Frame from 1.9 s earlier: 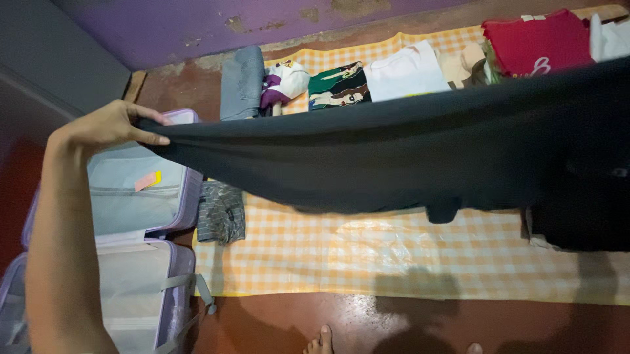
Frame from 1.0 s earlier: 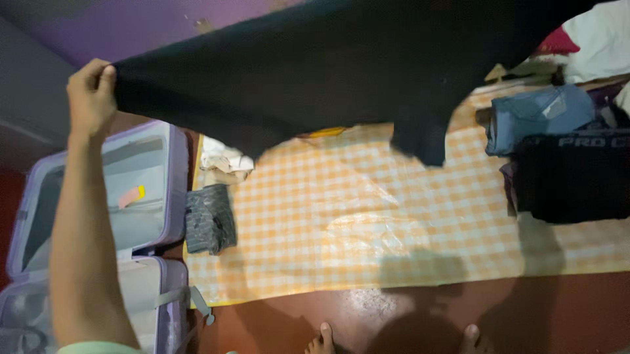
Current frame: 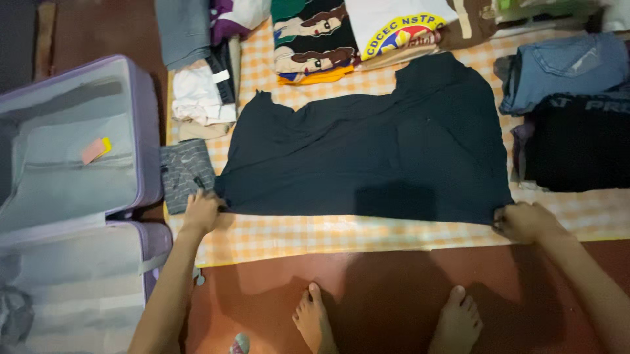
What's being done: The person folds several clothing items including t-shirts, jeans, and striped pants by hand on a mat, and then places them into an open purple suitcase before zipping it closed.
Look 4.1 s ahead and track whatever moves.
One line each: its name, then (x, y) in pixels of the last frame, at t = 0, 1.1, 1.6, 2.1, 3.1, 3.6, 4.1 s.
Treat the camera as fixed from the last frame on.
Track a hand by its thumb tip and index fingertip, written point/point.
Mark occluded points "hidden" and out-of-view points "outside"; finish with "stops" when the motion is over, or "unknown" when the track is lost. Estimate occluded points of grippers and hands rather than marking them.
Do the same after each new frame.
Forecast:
dark navy t-shirt: (369, 157) (361, 150) (355, 135) (368, 140) (392, 175) (383, 148) (358, 153)
left hand: (217, 210)/(227, 202) (368, 139)/(361, 135) (370, 174)/(383, 176) (374, 191)/(375, 185) (281, 111)/(278, 106) (242, 92)/(241, 86) (209, 144)/(211, 133)
right hand: (496, 227)/(502, 227) (417, 126)/(422, 111) (460, 169)/(448, 160) (453, 192)/(454, 184) (472, 94)/(485, 94) (516, 66)/(517, 66) (487, 138)/(492, 136)

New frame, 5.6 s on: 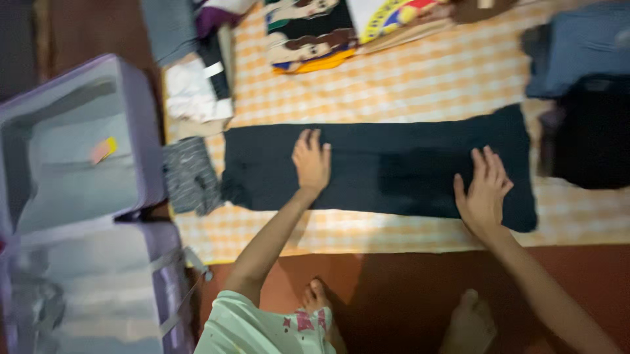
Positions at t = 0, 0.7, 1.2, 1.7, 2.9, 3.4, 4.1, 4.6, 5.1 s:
dark navy t-shirt: (379, 167) (412, 208) (435, 185) (442, 172) (452, 162) (507, 152) (504, 158) (520, 155) (563, 185)
left hand: (328, 146)/(317, 129) (276, 181)/(260, 179) (372, 159)/(369, 140) (401, 187)/(410, 164) (346, 161)/(324, 150) (487, 168)/(499, 136) (478, 170)/(456, 154) (578, 250)/(599, 189) (527, 151)/(511, 133)
right hand: (456, 176)/(484, 150) (419, 216)/(424, 189) (413, 179)/(419, 162) (403, 169)/(401, 161) (400, 190)/(406, 162) (496, 144)/(485, 139) (563, 171)/(584, 147) (537, 173)/(504, 158) outside

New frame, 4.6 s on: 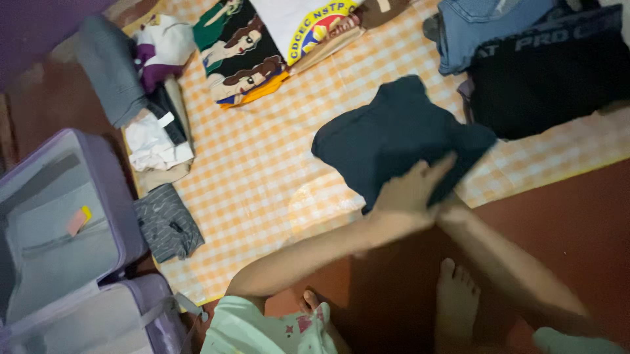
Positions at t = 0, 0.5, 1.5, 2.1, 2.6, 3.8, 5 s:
dark navy t-shirt: (399, 143) (431, 158) outside hidden hidden hidden hidden
white shorts with dark waistband: (157, 138) (157, 138) (157, 138) (157, 138) (184, 140) (255, 181) (285, 181)
left hand: (448, 205)/(448, 154) (386, 136)/(385, 127) outside (272, 121)/(259, 96) (235, 156)/(201, 133) (280, 196)/(263, 176) (311, 168)/(306, 171)
right hand: (420, 155)/(401, 151) (520, 92)/(480, 84) outside (443, 85)/(453, 52) (281, 138)/(276, 123) (294, 188)/(292, 180) (309, 177)/(301, 176)

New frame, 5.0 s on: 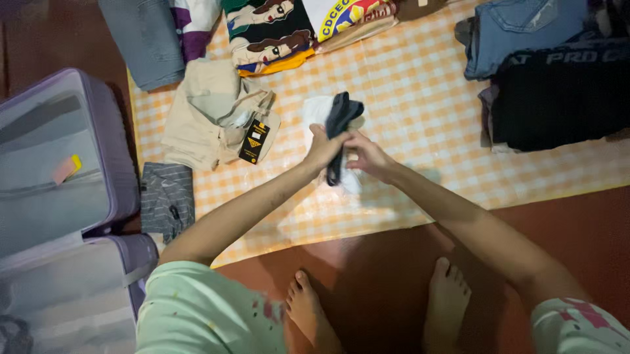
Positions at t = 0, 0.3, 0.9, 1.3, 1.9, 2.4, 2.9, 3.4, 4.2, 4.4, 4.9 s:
white shorts with dark waistband: (333, 140) (356, 140) (376, 138) (377, 154) (369, 157) (339, 165) (342, 162) (341, 152) (416, 107) (418, 97) (418, 97)
black Pro Combat shorts: (561, 93) (561, 93) (561, 93) (561, 93) (561, 93) (561, 93) (561, 93) (561, 93) (625, 56) (626, 50) (529, 25)
left hand: (352, 132)/(343, 136) (350, 123)/(355, 122) (297, 130)/(296, 129) (334, 165)/(328, 141) (336, 160)/(346, 141) (359, 162)/(355, 152) (324, 147)/(314, 136) (321, 147)/(298, 135) (446, 101)/(449, 87) (515, 76)/(523, 76) (499, 38)/(508, 41)
right hand: (348, 142)/(339, 140) (363, 131)/(360, 124) (448, 134)/(440, 127) (437, 156)/(458, 144) (423, 156)/(441, 146) (368, 179)/(382, 153) (370, 175)/(390, 158) (389, 153)/(398, 131) outside/(629, 61) outside (542, 55)/(543, 33)

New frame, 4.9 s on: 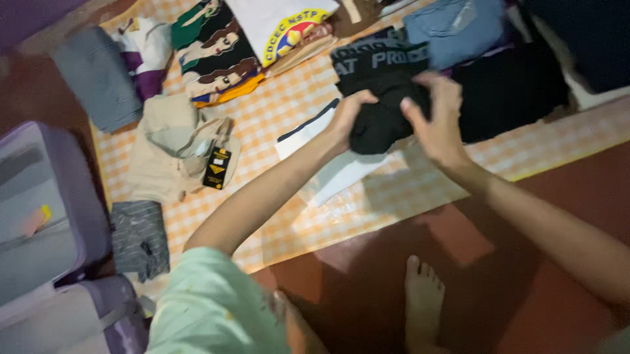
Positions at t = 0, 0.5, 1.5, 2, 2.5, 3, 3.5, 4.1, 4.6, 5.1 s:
white shorts with dark waistband: (325, 157) (325, 157) outside outside stops
black Pro Combat shorts: (384, 90) (328, 188) (408, 43) (460, 27) (506, 36) stops
beige shorts with tag: (177, 148) (177, 148) (177, 148) (177, 148) (234, 144) (255, 145) (298, 155) (327, 163) (350, 135) (343, 155)
left hand: (372, 99)/(382, 101) (302, 201)/(297, 194) (392, 39)/(374, 35) (418, 61)/(398, 49) (273, 144)/(248, 116) (290, 193)/(292, 186) (261, 168)/(232, 157) (301, 140)/(300, 115) (300, 134)/(296, 125) (353, 172)/(321, 144)
right hand: (400, 113)/(401, 95) (343, 158)/(360, 137) (426, 19)/outside (455, 31)/(466, 1) (321, 121)/(321, 114) (285, 161)/(283, 153) (346, 162)/(353, 151) (314, 180)/(310, 182) (402, 126)/(390, 129) (376, 141)/(396, 120)

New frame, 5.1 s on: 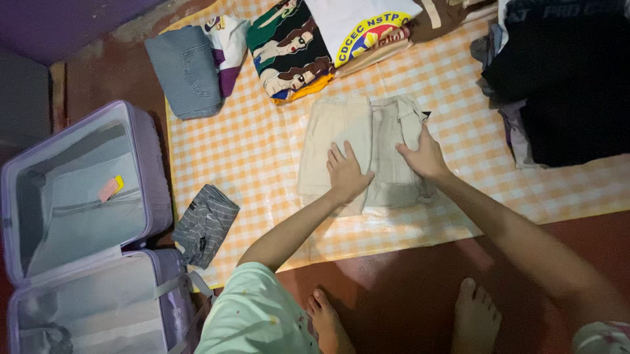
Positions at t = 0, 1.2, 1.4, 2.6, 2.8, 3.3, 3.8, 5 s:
beige shorts with tag: (366, 152) (441, 142) (450, 137) outside outside hidden hidden hidden
folded grey-blue jeans: (184, 72) (184, 72) (184, 72) (184, 72) (184, 72) (184, 72) (231, 57) (389, 95)
left hand: (373, 175)/(343, 143) (416, 138)/(394, 129) (421, 123)/(429, 130) outside (461, 17)/(456, 3) (279, 73)/(276, 68) (279, 81)/(240, 60) (347, 138)/(345, 137)
right hand: (401, 145)/(425, 124) (453, 156)/(449, 144) (467, 142)/(454, 139) outside outside outside (309, 86)/(306, 87) (399, 140)/(376, 138)

